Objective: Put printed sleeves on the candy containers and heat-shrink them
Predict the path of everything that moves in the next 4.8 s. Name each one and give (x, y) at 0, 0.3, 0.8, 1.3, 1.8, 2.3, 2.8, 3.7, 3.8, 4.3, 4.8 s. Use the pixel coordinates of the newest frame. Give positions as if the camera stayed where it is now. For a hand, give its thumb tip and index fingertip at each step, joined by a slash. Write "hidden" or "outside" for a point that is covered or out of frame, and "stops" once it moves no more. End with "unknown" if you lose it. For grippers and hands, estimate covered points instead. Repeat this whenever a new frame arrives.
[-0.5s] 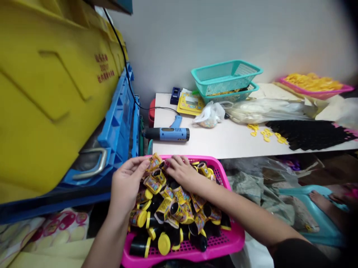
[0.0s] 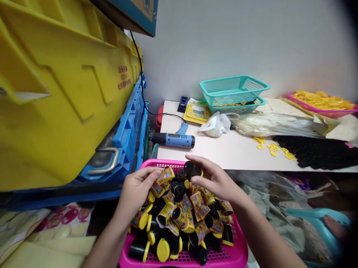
yellow printed sleeve: (166, 176) (170, 182) (172, 187) (177, 183) (173, 185) (168, 188) hidden hidden hidden hidden hidden
black candy container with yellow cap: (193, 170) (185, 178) (179, 187) (183, 182) (178, 184) (172, 189) hidden hidden hidden hidden hidden
yellow printed sleeve: hidden hidden hidden hidden (201, 206) (201, 206) (201, 206) (201, 206) (200, 204) (195, 192) (185, 189)
black candy container with yellow cap: hidden hidden hidden hidden (231, 235) (235, 235) (238, 235) (226, 217) (224, 214) (216, 202) (213, 184)
left hand: (162, 170)/(162, 171) (166, 174)/(167, 175) (183, 194)/(180, 179) (190, 191)/(184, 175) (186, 190)/(183, 180) (175, 187)/(176, 178) (177, 184)/(178, 180) (184, 194)/(186, 192) (189, 197)/(189, 195) (187, 193)/(184, 178) (181, 184)/(177, 183)
right hand: (189, 181)/(186, 162) (183, 191)/(181, 173) (186, 184)/(176, 174) (191, 184)/(179, 174) (206, 202)/(208, 201) (214, 243)/(219, 232) (237, 238)/(233, 225) (200, 208)/(203, 211) (201, 206)/(202, 206) (195, 195)/(193, 189) (217, 186)/(212, 173)

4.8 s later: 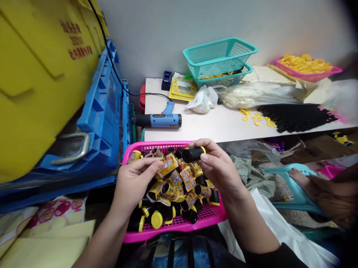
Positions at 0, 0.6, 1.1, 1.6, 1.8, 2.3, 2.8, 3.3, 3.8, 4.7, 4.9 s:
yellow printed sleeve: (168, 165) (168, 165) (162, 172) (155, 162) (157, 159) hidden hidden hidden hidden hidden hidden
black candy container with yellow cap: (193, 154) (176, 163) (171, 169) (161, 160) (163, 158) hidden hidden hidden hidden hidden hidden
yellow printed sleeve: hidden hidden hidden hidden hidden (184, 161) (185, 160) (177, 152) (171, 157) (170, 163) (173, 168)
black candy container with yellow cap: hidden hidden hidden hidden hidden (215, 197) (215, 197) hidden hidden (225, 188) (223, 171)
left hand: (164, 161)/(162, 160) (172, 168)/(170, 158) (176, 174)/(170, 163) (163, 165)/(163, 157) (163, 164)/(164, 156) (160, 159)/(164, 156) (180, 165)/(180, 152) (174, 154)/(167, 142) (176, 158)/(167, 140) (168, 160)/(166, 155) (172, 165)/(171, 161)
right hand: (199, 157)/(195, 146) (179, 174)/(178, 157) (176, 167)/(168, 162) (193, 164)/(196, 165) (188, 174)/(188, 168) (189, 168)/(185, 166) (191, 159)/(181, 138) (180, 148)/(182, 133) (173, 152)/(173, 133) (223, 191)/(221, 180) (223, 181)/(225, 165)

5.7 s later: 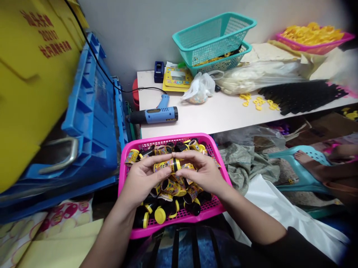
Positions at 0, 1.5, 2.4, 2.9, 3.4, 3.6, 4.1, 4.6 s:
yellow printed sleeve: (164, 167) (153, 158) hidden hidden hidden hidden hidden hidden
black candy container with yellow cap: (171, 166) (157, 158) hidden hidden hidden hidden hidden hidden
yellow printed sleeve: hidden hidden (170, 152) (139, 146) (151, 163) (155, 163) (154, 170) (159, 174)
black candy container with yellow cap: hidden hidden hidden hidden (185, 157) (175, 157) (163, 167) (163, 172)
left hand: (174, 168)/(171, 155) (157, 158)/(156, 149) (172, 156)/(163, 146) (135, 149)/(135, 147) (140, 162)/(144, 157) (145, 162)/(150, 155) (164, 171)/(163, 158) (172, 177)/(169, 162)
right hand: (176, 175)/(173, 156) (177, 171)/(180, 167) (174, 157)/(174, 141) (159, 211)/(157, 208) (183, 166)/(186, 153) (179, 158)/(180, 148) (167, 178)/(168, 160) (169, 168)/(162, 163)

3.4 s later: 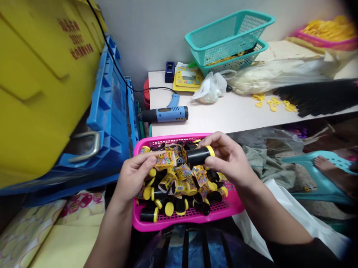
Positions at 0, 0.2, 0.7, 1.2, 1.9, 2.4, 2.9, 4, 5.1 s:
yellow printed sleeve: (164, 159) (168, 160) (169, 166) (173, 170) (157, 149) (159, 147) (156, 145) stops
black candy container with yellow cap: (200, 155) (190, 155) (177, 164) (177, 168) (159, 149) (161, 146) (158, 144) stops
yellow printed sleeve: hidden hidden hidden hidden hidden hidden hidden (175, 155) (159, 160)
left hand: (155, 158)/(158, 153) (159, 158)/(163, 152) (179, 168)/(177, 155) (186, 174)/(183, 159) (157, 152)/(161, 140) (156, 151)/(159, 147) (150, 147)/(152, 143) (176, 155)/(167, 141) (155, 154)/(152, 153)
right hand: (200, 163)/(201, 150) (196, 155)/(194, 146) (182, 174)/(182, 157) (185, 165)/(175, 160) (196, 168)/(198, 171) (198, 172)/(199, 171) (200, 167)/(202, 170) (179, 155)/(180, 140) (190, 159)/(190, 148)

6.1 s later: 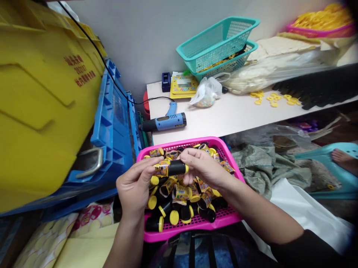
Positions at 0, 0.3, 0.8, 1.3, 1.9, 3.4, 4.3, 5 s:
yellow printed sleeve: (161, 170) (162, 169) (161, 172) (168, 173) (166, 181) hidden hidden hidden
black candy container with yellow cap: (177, 169) (176, 168) (169, 169) (174, 171) (172, 180) hidden hidden hidden
yellow printed sleeve: hidden hidden hidden hidden hidden hidden (147, 159) (152, 172)
left hand: (153, 165)/(154, 161) (155, 166)/(157, 162) (173, 176)/(164, 162) (180, 176)/(174, 163) (182, 185)/(177, 170) (184, 172)/(185, 163) (143, 158)/(140, 155) (148, 168)/(151, 166)
right hand: (180, 155)/(181, 165) (178, 157)/(181, 164) (174, 179)/(174, 156) (181, 166)/(165, 157) (178, 179)/(166, 170) (204, 172)/(206, 172) (161, 202)/(165, 201) (178, 189)/(170, 172)

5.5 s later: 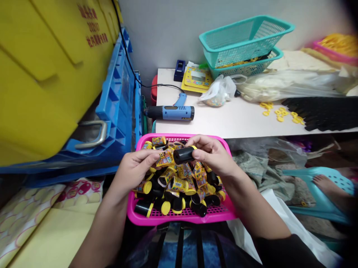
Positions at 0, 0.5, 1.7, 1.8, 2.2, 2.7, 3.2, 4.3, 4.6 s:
yellow printed sleeve: (164, 158) (168, 156) (168, 164) (161, 164) (153, 160) (150, 162) hidden hidden hidden
black candy container with yellow cap: (185, 155) (185, 153) (174, 163) (167, 162) (156, 159) (153, 160) hidden hidden hidden
yellow printed sleeve: hidden hidden hidden hidden hidden (199, 159) (172, 155) (164, 157) (167, 154)
left hand: (163, 152)/(164, 152) (164, 151)/(167, 151) (179, 169)/(179, 156) (170, 165)/(170, 151) (160, 162)/(160, 153) (193, 170)/(194, 156) (169, 154)/(162, 141) (160, 153)/(156, 152) (169, 153)/(164, 148)
right hand: (191, 154)/(187, 147) (188, 154)/(186, 147) (183, 159)/(175, 151) (193, 153)/(190, 149) (201, 175)/(202, 172) (203, 167)/(192, 148) (184, 153)/(180, 146) (183, 159)/(180, 149) (179, 159)/(179, 147)

